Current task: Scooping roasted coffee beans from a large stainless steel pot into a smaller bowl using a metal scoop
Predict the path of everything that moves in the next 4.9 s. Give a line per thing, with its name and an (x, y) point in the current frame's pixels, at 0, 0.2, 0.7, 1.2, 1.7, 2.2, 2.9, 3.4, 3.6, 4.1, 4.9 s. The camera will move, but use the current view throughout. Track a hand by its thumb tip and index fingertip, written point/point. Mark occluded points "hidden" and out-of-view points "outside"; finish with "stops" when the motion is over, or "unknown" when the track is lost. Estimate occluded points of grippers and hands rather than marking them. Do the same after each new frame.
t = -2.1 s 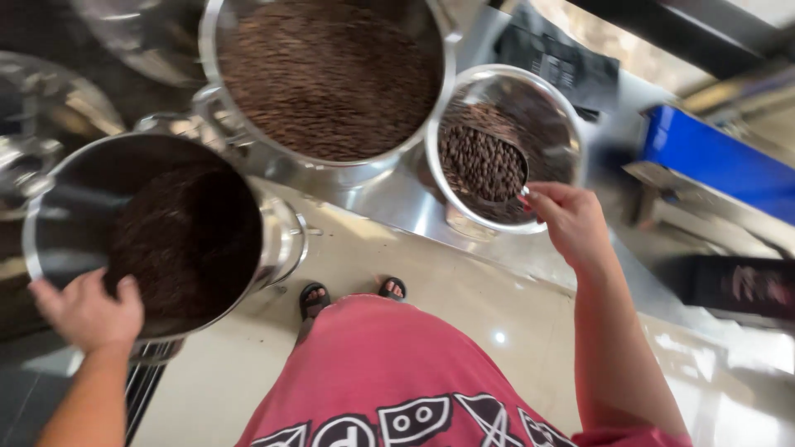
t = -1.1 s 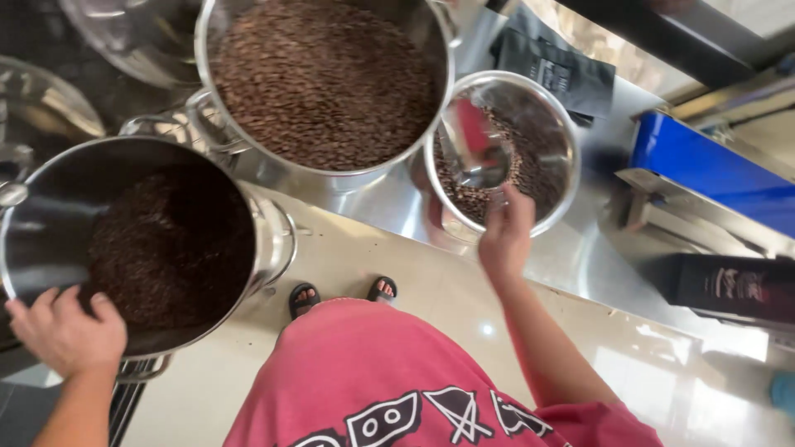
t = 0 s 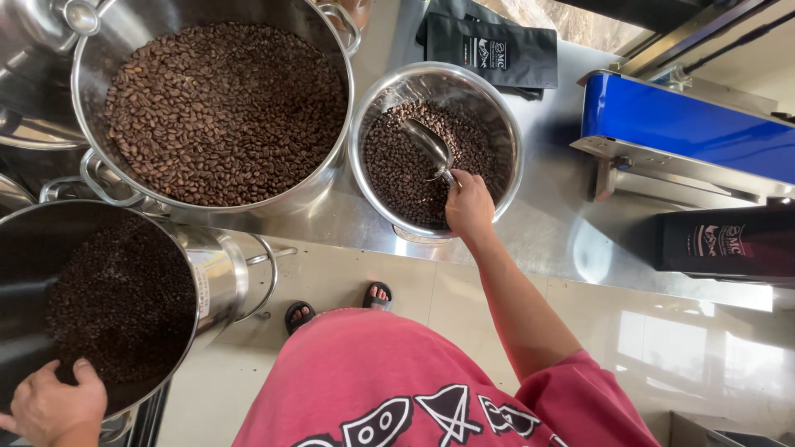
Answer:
metal scoop: (429, 145) (440, 147) (428, 155) (342, 240) (113, 294) (471, 155) (464, 152) (460, 147) (376, 183) (142, 290) (118, 321)
left hand: (78, 359)/(53, 363) (79, 360)/(56, 364) (80, 361)/(64, 360) (78, 366)/(64, 362) (86, 366)/(66, 360) (88, 361)/(73, 356) (96, 348)/(79, 344) (89, 362)/(72, 358) (89, 363)/(76, 357) (88, 367)/(66, 359) (82, 384)/(36, 358)
right hand: (454, 183)/(453, 171) (467, 182)/(465, 166) (456, 198)/(447, 185) (393, 259)/(387, 249) (175, 288)/(153, 282) (492, 197)/(492, 183) (489, 192)/(488, 177) (491, 192)/(489, 178) (406, 226)/(399, 214) (157, 284)/(165, 281) (157, 308)/(161, 295)

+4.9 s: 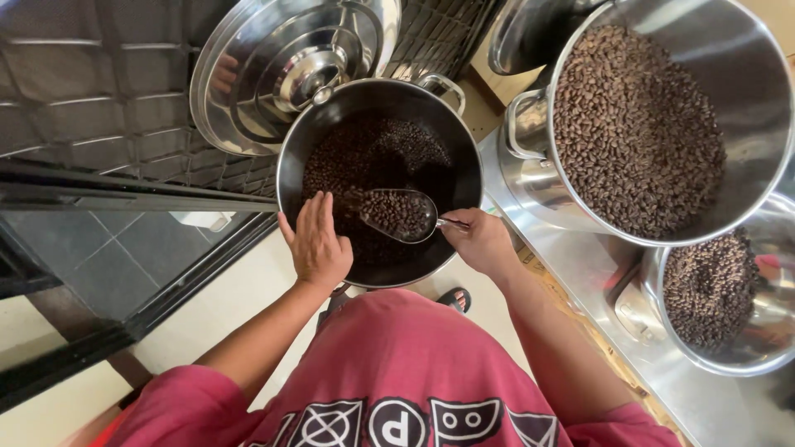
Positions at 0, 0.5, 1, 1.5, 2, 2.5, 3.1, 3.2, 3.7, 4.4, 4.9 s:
metal scoop: (401, 215) (471, 241) (750, 317) (774, 341) (782, 349) (782, 350) (784, 353) (774, 352) (535, 272) (650, 291) (734, 316)
left hand: (334, 236)/(328, 196) (338, 234)/(334, 204) (408, 242)/(401, 221) (409, 239)/(405, 226) (405, 239)/(402, 227) (406, 242)/(404, 231) (405, 244)/(404, 233) (402, 242)/(402, 232) (408, 249)/(404, 247) (409, 255)/(404, 261) (408, 253)/(403, 257)
right hand: (443, 231)/(442, 219) (523, 265)/(520, 251) (790, 361)/(782, 354) outside outside outside outside outside (590, 290)/(586, 282) (688, 343)/(703, 322) (733, 368)/(742, 354)

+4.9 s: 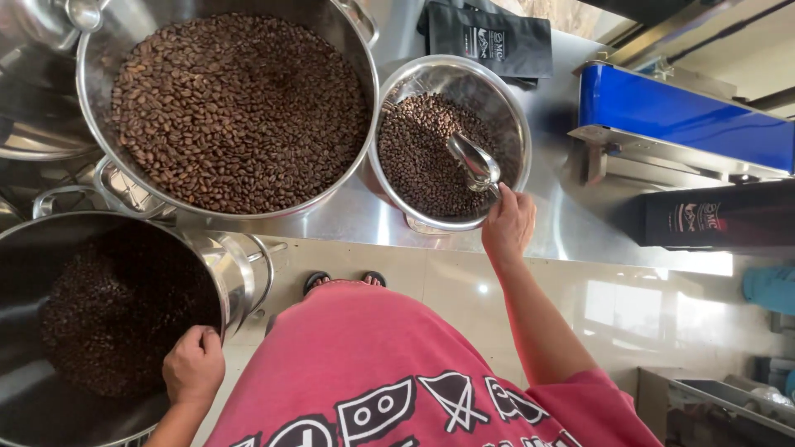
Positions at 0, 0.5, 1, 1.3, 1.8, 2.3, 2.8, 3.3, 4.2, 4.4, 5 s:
metal scoop: (475, 163) (487, 161) (479, 163) (475, 163) (464, 182) (134, 323) (223, 306) (527, 163) (475, 155) (481, 156) (217, 291)
left hand: (209, 332)/(213, 337) (207, 333)/(214, 337) (205, 333)/(211, 335) (206, 333)/(211, 336) (205, 333)/(210, 334) (212, 334)/(209, 336) (216, 332)/(209, 336) (224, 307)/(219, 296) (229, 298)/(209, 290) (229, 297)/(210, 290) (279, 322)/(280, 314)
right hand: (501, 201)/(501, 185) (513, 203)/(511, 189) (508, 197)/(509, 183) (506, 201)/(503, 186) (513, 225)/(500, 206) (198, 310)/(190, 308) (324, 298)/(294, 273) (554, 211)/(558, 199) (507, 175)/(507, 168) (515, 176)/(513, 171) (287, 270)/(289, 273)

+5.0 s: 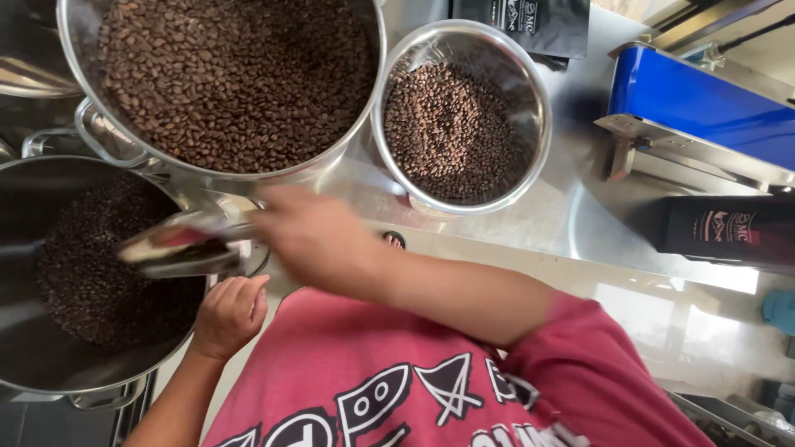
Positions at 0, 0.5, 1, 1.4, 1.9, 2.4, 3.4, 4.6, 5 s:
metal scoop: (184, 246) (320, 207) (504, 104) (489, 140) (513, 103) (493, 140) (500, 132) (492, 140) (484, 127)
small steel mixing bowl: (461, 117) (461, 117) (461, 121) (462, 117) (469, 121) (472, 114) (477, 116) (470, 123) (471, 121)
left hand: (263, 288)/(265, 280) (266, 274)/(268, 263) (414, 173)/(389, 169) (407, 168)/(377, 155) (406, 151)/(377, 138) (417, 163)/(392, 152) (406, 141)/(378, 112) (419, 179)/(385, 149) (396, 142)/(374, 114)
right hand: (264, 233)/(266, 236) (391, 228)/(370, 206) (528, 114)/(525, 119) (524, 146)/(528, 146) (550, 113)/(556, 116) (530, 141)/(530, 140) (538, 146)/(539, 141) (523, 145)/(525, 147) (519, 147)/(521, 142)

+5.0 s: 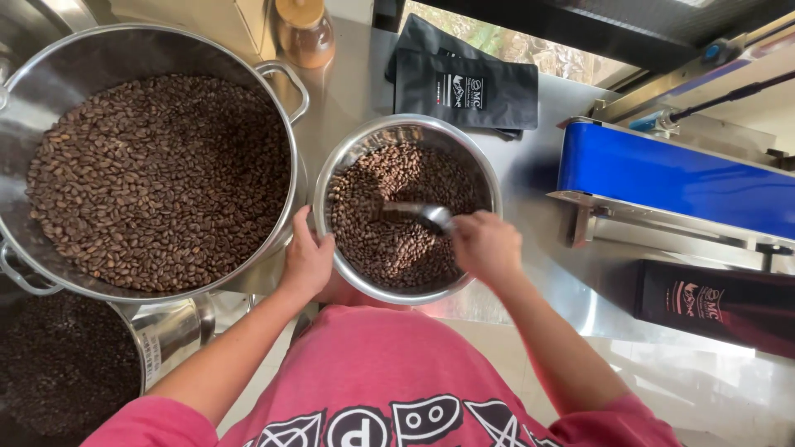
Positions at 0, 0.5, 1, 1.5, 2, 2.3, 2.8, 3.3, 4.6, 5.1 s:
metal scoop: (420, 215) (415, 209) (407, 224) (405, 196) (402, 215) (460, 173) (439, 215) (455, 181) (411, 188) (416, 204)
left hand: (328, 237)/(308, 208) (325, 230)/(309, 196) (335, 241)/(311, 213) (327, 226)/(309, 196) (347, 253)/(313, 230) (354, 259)/(324, 233) (355, 276)/(327, 243) (343, 253)/(320, 227) (337, 238)/(315, 207) (354, 257)/(318, 208)
right hand: (456, 234)/(458, 228) (448, 222)/(452, 214) (440, 232)/(440, 232) (436, 205)/(436, 200) (433, 226)/(436, 227) (490, 194)/(490, 191) (472, 217)/(473, 221) (490, 199)/(489, 197) (437, 202)/(435, 197) (444, 220)/(443, 216)

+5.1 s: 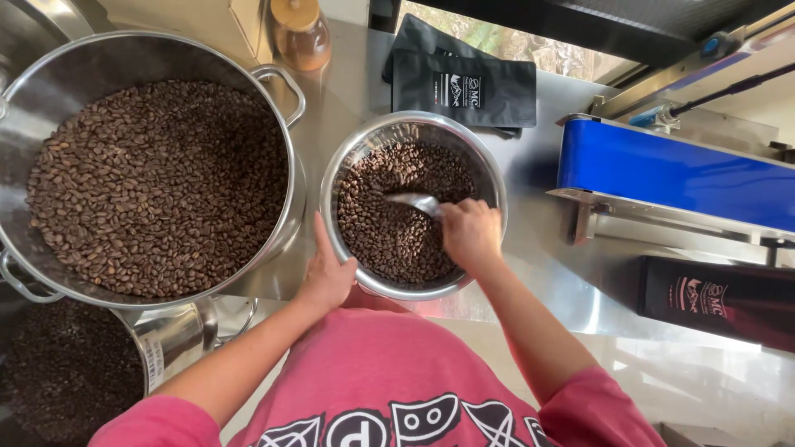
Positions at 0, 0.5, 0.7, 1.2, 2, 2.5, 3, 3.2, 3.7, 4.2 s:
metal scoop: (416, 204) (423, 176) (421, 215) (418, 218) (425, 203) (423, 177) (435, 196) (410, 226) (398, 202) (400, 217)
left hand: (355, 258)/(318, 210) (346, 253)/(318, 223) (335, 243)/(307, 211) (332, 237)/(310, 210) (347, 260)/(316, 231) (338, 244)/(313, 211) (347, 263)/(320, 237) (327, 237)/(307, 208) (330, 236)/(307, 201) (336, 246)/(309, 210)
right hand: (444, 219)/(444, 215) (450, 194)/(450, 192) (458, 220)/(457, 213) (452, 231)/(453, 228) (453, 217)/(453, 216) (449, 191)/(447, 192) (465, 210)/(463, 204) (440, 238)/(437, 231) (436, 206)/(429, 197) (427, 226)/(427, 222)

